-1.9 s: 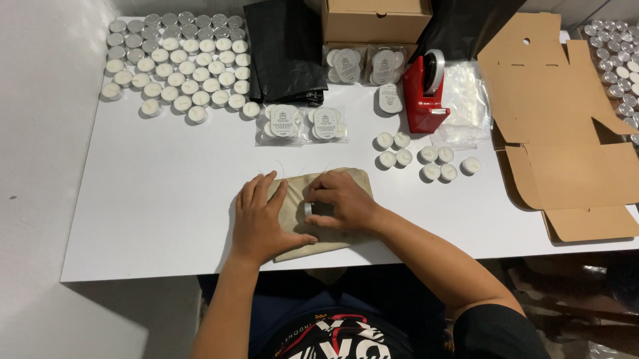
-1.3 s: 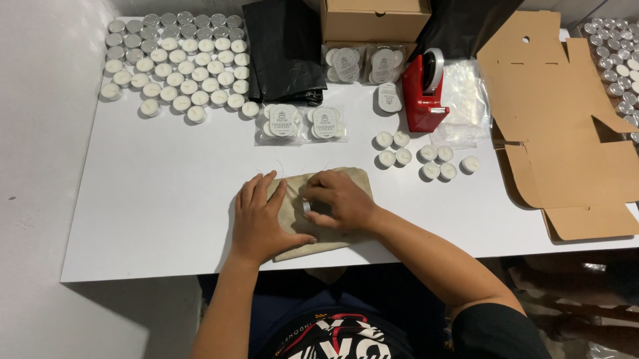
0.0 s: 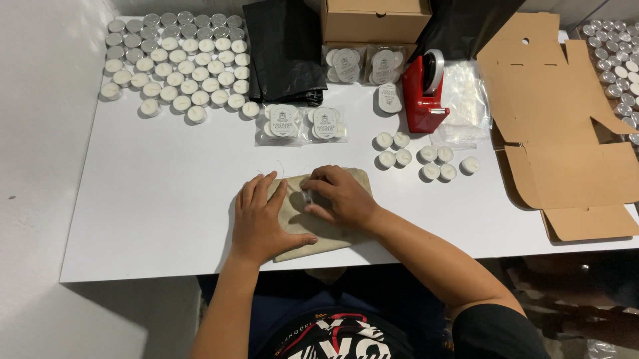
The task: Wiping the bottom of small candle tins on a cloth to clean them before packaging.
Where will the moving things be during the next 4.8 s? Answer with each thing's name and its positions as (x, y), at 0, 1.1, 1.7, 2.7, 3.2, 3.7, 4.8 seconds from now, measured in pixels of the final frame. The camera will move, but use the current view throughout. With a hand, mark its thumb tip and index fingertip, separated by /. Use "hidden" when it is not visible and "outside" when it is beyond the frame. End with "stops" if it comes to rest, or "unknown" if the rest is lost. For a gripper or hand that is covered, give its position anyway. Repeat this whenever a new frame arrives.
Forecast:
left hand: (319, 238)/(285, 185) (319, 239)/(284, 184) (319, 238)/(284, 184) (319, 239)/(284, 185) (319, 238)/(285, 185) (318, 239)/(284, 184) (324, 248)/(301, 185)
right hand: (304, 208)/(303, 188) (309, 197)/(306, 185) (307, 205)/(306, 183) (310, 197)/(307, 189) (310, 201)/(309, 185) (310, 220)/(312, 202) (310, 216)/(309, 199)

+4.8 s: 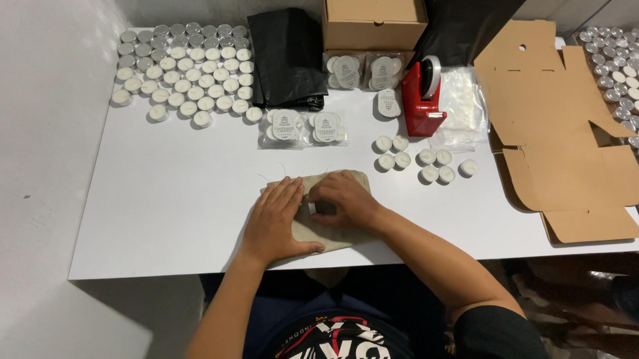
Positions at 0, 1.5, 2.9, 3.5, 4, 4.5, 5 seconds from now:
white tealight candle in metal tin: (313, 207) (311, 201) (312, 205) (311, 205) (312, 204) (367, 199) (477, 184)
left hand: (326, 249)/(303, 187) (324, 252)/(293, 174) (326, 251)/(296, 176) stops
right hand: (312, 218)/(311, 201) (308, 216)/(306, 185) (311, 220)/(304, 199) (305, 217)/(311, 196) (304, 220)/(312, 194) (366, 210)/(355, 188) (469, 192)/(489, 177)

